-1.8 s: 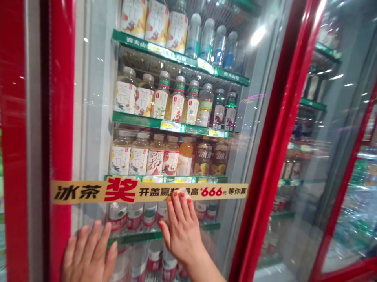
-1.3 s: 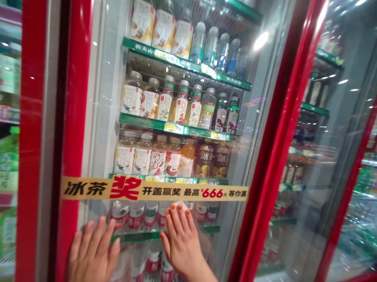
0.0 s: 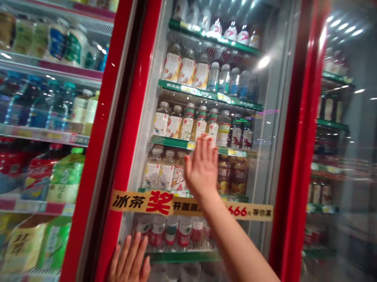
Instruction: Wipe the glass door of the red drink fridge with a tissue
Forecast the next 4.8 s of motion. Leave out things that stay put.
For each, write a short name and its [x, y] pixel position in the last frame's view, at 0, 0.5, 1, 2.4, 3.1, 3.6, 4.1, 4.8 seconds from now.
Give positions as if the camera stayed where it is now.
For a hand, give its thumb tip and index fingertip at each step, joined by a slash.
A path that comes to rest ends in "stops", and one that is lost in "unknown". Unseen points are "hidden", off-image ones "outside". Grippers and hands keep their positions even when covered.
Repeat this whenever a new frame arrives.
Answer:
white tissue: [206, 141] [256, 152] [264, 148] [230, 177] [261, 178] [261, 173] [232, 162] [258, 147]
left hand: [146, 257]/[147, 242] [154, 222]/[153, 203] [169, 199]/[167, 179] [168, 181]/[169, 160] [164, 186]/[164, 166] [163, 187]/[163, 167] [164, 201]/[159, 182] [164, 201]/[156, 183]
right hand: [188, 160]/[199, 140] [236, 157]/[256, 144] [251, 148]/[270, 135] [217, 198]/[225, 178] [247, 183]/[266, 168] [238, 187]/[252, 169] [218, 174]/[232, 156] [245, 149]/[259, 136]

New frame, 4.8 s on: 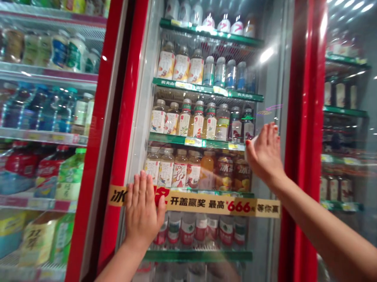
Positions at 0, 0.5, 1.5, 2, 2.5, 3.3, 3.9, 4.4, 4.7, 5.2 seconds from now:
white tissue: [258, 138] [264, 138] [275, 139] [242, 125] [249, 129] [213, 172] [225, 252] [219, 255] [217, 225] [203, 237]
right hand: [243, 140]/[260, 126] [167, 156]/[164, 133] [265, 138]/[282, 126] [224, 144]/[233, 123] [227, 147]/[237, 126] [206, 195]/[214, 170] [208, 272]/[208, 243] [196, 277]/[204, 248] [206, 235]/[227, 216] [196, 244]/[215, 224]

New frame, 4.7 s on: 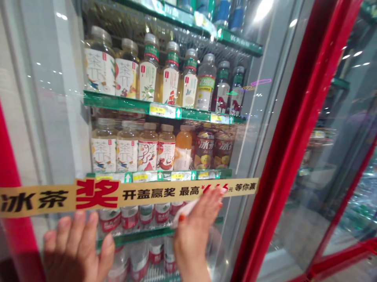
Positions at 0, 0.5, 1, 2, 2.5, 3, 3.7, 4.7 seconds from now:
white tissue: [188, 210] [172, 223] [160, 215] [117, 223] [142, 242] [123, 254] [153, 207] [180, 238]
left hand: [110, 236]/[93, 221] [111, 230]/[92, 217] [87, 253]/[67, 230] [142, 251]/[116, 228] [163, 272]/[136, 235] [155, 265]/[131, 234] [178, 245]/[152, 206] [195, 266]/[178, 229]
right hand: [175, 222]/[201, 199] [164, 230]/[187, 208] [152, 214]/[177, 193] [216, 227]/[234, 209] unknown

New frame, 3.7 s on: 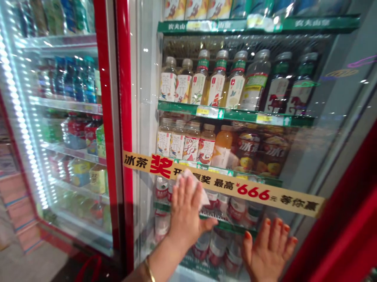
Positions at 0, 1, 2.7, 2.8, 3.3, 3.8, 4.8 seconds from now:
white tissue: [192, 188] [211, 223] [160, 183] [186, 186] [168, 174] [169, 170] [222, 198]
left hand: [209, 226]/[192, 187] [222, 255]/[210, 214] [187, 205]/[167, 185] [210, 213]/[192, 185] [197, 200]/[175, 177] [199, 199]/[173, 170] [185, 218]/[183, 192]
right hand: [246, 230]/[265, 223] [246, 232]/[266, 223] [248, 231]/[265, 221] [248, 231]/[265, 222] [247, 230]/[267, 223] [247, 230]/[267, 223] [195, 236]/[210, 199]

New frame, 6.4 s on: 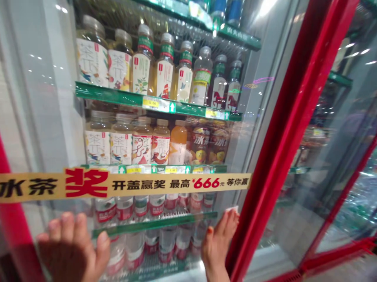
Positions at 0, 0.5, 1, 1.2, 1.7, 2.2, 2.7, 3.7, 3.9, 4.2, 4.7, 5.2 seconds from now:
white tissue: [232, 211] [235, 204] [184, 212] [157, 216] [163, 206] [162, 205] [163, 208] [230, 189] [169, 185] [200, 184] [167, 133] [222, 106]
right hand: [200, 230]/[218, 214] [202, 224]/[224, 208] [197, 212]/[218, 195] [135, 243]/[140, 215] [142, 227]/[148, 201] [125, 236]/[137, 206] [130, 239]/[142, 207] [203, 202]/[224, 184] [148, 222]/[160, 195] [171, 206]/[185, 183] [142, 168]/[147, 135] [196, 131]/[213, 107]

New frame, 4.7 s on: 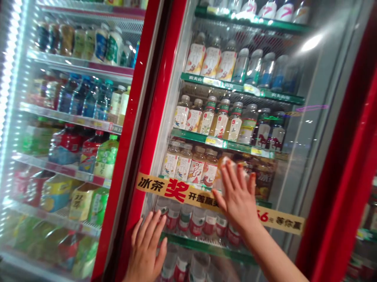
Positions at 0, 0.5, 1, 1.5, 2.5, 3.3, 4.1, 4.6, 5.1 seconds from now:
white tissue: [229, 164] [274, 151] [253, 159] [253, 144] hidden [211, 196] [263, 222] [261, 232] [247, 234]
left hand: [163, 234]/[166, 217] [175, 181]/[176, 163] [180, 176]/[178, 156] [179, 175]/[178, 156] [177, 175]/[167, 157] [178, 177]/[175, 157] [177, 178]/[174, 158] stops
right hand: [208, 186]/[216, 164] [251, 166]/[265, 150] [234, 177]/[240, 153] [233, 166]/[234, 139] [180, 110]/[177, 91] [203, 214]/[208, 191] [227, 231]/[247, 215] [233, 238]/[258, 228] [225, 248]/[247, 233]

